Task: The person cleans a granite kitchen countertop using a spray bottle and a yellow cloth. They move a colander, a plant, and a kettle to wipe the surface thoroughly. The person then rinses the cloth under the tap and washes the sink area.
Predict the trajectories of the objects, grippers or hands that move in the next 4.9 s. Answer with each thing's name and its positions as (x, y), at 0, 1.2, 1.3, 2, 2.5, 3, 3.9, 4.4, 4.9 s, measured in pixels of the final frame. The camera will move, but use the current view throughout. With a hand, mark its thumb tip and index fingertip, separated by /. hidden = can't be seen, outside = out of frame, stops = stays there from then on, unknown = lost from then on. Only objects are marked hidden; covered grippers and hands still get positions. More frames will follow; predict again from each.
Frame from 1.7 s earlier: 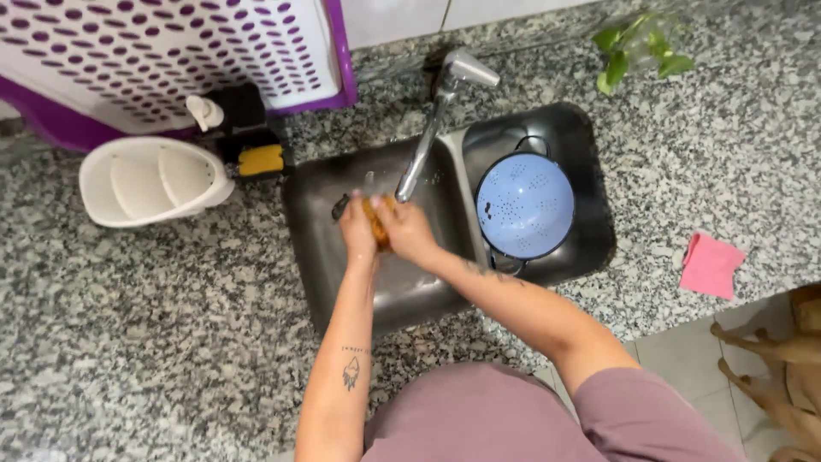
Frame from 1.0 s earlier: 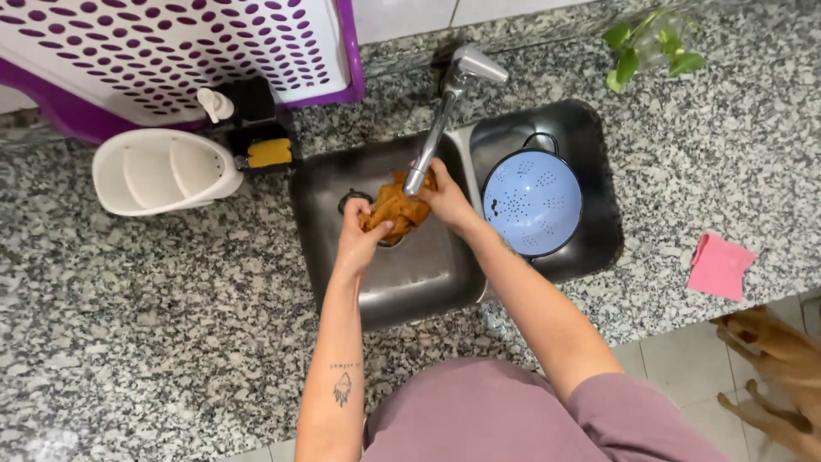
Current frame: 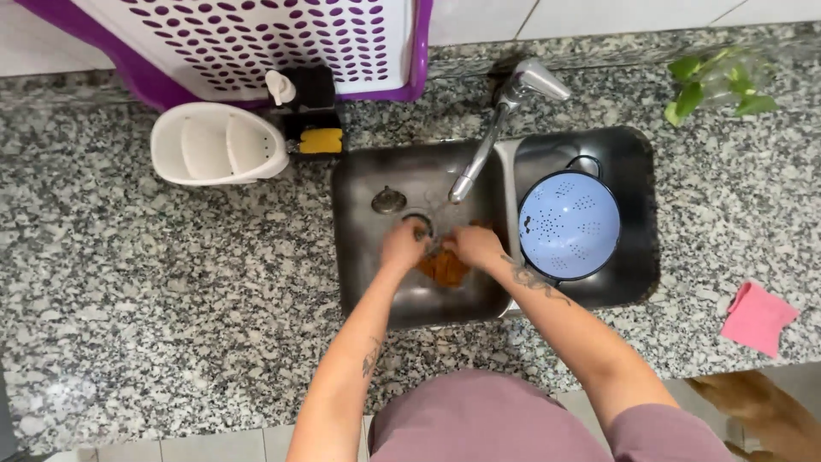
steel wool scrubber: (422, 232) (285, 121) (336, 171) (509, 142) (499, 152) (519, 148) (548, 152) (532, 152) (517, 151)
left hand: (423, 227)/(417, 224) (274, 155)/(270, 147) (330, 188)/(324, 181) (414, 268)/(412, 262) (405, 286)/(406, 283) stops
right hand: (451, 244)/(457, 242) (337, 194)/(333, 149) (356, 222)/(368, 167) (508, 150)/(504, 140) (513, 147)/(505, 139) (528, 145)/(518, 136) (555, 147)/(550, 139) (501, 152)/(494, 149) (522, 150)/(513, 139)

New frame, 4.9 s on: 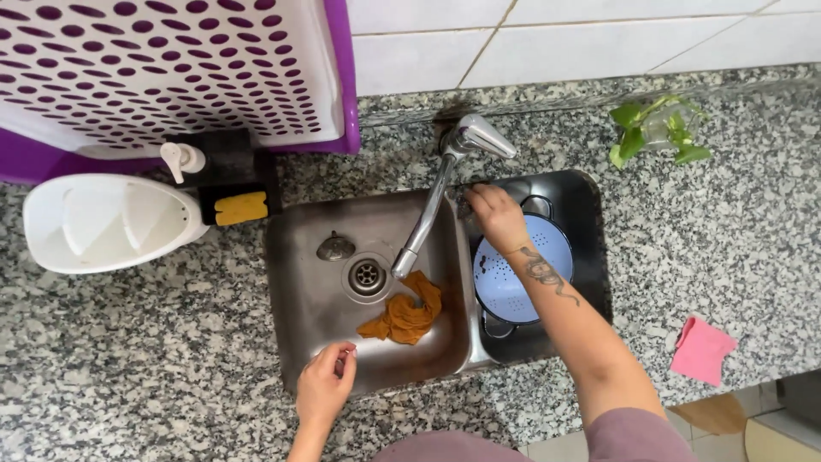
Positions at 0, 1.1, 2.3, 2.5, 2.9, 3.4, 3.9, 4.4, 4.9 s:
steel wool scrubber: (467, 203) (462, 199) (455, 198) (474, 200) (513, 205) (423, 221) (457, 237) (499, 363) (384, 267)
left hand: (351, 355)/(352, 351) (351, 354)/(353, 349) (352, 354)/(354, 351) (354, 354)/(355, 350) (353, 357)/(355, 354) (396, 279)/(381, 257) (368, 354)/(368, 346) (367, 388)/(370, 379) (360, 360)/(343, 329)
right hand: (472, 201)/(462, 191) (475, 198)/(463, 189) (470, 200)/(459, 190) (454, 203)/(448, 199) (523, 217)/(509, 200) (433, 234)/(419, 218) (480, 239)/(469, 237) (524, 375)/(506, 373) (388, 293)/(384, 277)

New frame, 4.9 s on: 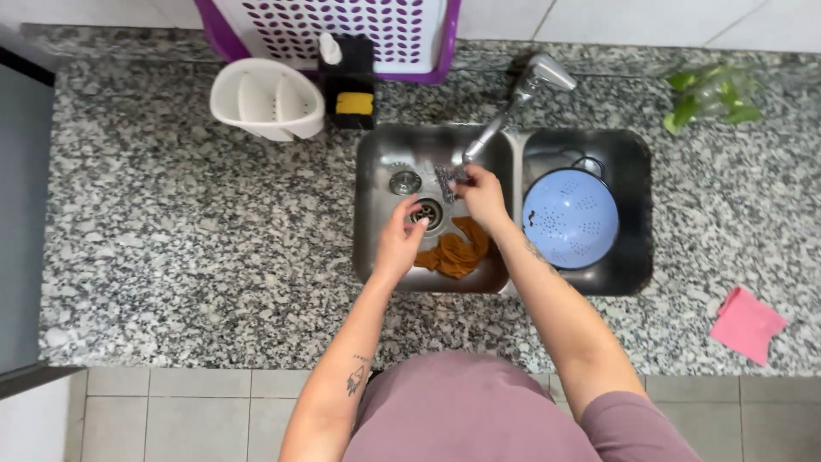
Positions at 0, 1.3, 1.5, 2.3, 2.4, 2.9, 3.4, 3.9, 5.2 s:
orange-yellow cloth: (455, 252) (455, 252) (455, 252) (428, 177) (426, 172) (438, 197) (435, 205) (457, 188) (459, 188)
steel wool scrubber: (448, 181) (362, 111) (361, 94) stops
yellow sponge: (354, 103) (335, 93) stops
left hand: (425, 222)/(415, 198) (336, 103)/(340, 91) (335, 113)/(346, 83) (438, 148)/(444, 158) (442, 142)/(445, 152) (439, 169)/(441, 182) (457, 162)/(459, 165) (437, 165)/(432, 162) (470, 185)/(462, 167)
right hand: (451, 188)/(451, 175) (357, 123)/(359, 90) (404, 189)/(409, 179) (432, 151)/(442, 156) (429, 146)/(439, 152) (445, 136)/(454, 150) (439, 177)/(449, 158) (487, 141)/(487, 151) (479, 154)/(476, 155)

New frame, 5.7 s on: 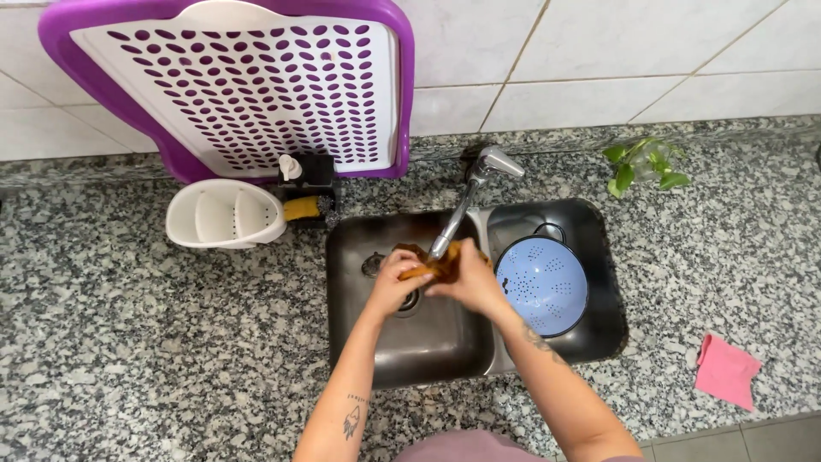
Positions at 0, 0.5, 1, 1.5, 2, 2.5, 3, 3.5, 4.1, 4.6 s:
orange-yellow cloth: (434, 266) (441, 274) (410, 269) (442, 336) (463, 299) (464, 316) (507, 219) (474, 316) (498, 301) (506, 205)
chrome faucet handle: (503, 162) (503, 162) (503, 162) (503, 162) (503, 162) (503, 162) (499, 173) (513, 177) (513, 177) (501, 173)
left hand: (429, 277)/(425, 266) (420, 282)/(415, 261) (400, 275)/(382, 257) (426, 303)/(440, 294) (441, 327)/(435, 321) (477, 352)/(468, 329) (446, 349)/(437, 331) (470, 338)/(466, 303) (444, 405)/(454, 379) (412, 422)/(419, 403)
right hand: (428, 283)/(456, 255) (471, 284)/(471, 254) (411, 271)/(411, 271) (419, 346)/(414, 321) (450, 306)/(446, 296) (456, 304)/(453, 302) (521, 217)/(510, 179) (489, 341)/(480, 299) (491, 319)/(493, 280) (527, 224)/(517, 176)

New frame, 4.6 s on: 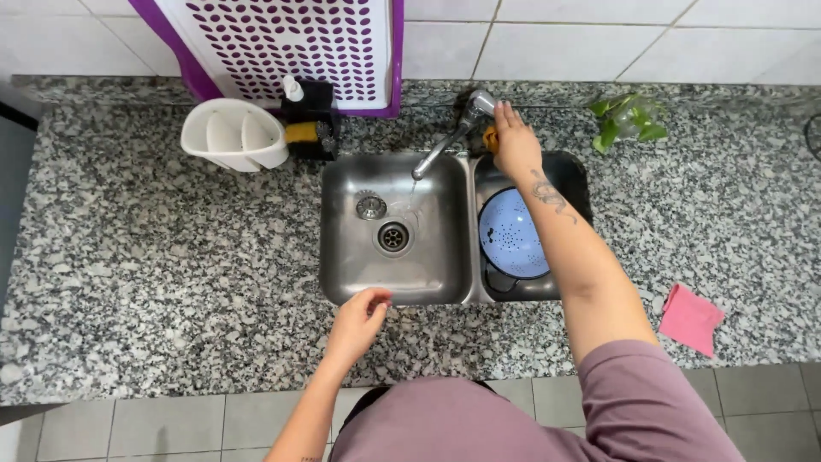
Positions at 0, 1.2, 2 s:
orange-yellow cloth: (491, 139) hidden (407, 216)
chrome faucet handle: (486, 104) (479, 135) (479, 135)
left hand: (386, 307)/(394, 295) (410, 208)/(405, 205) (404, 237)/(394, 210)
right hand: (509, 157)/(502, 110) (421, 222)/(414, 190) (418, 221)/(406, 190)

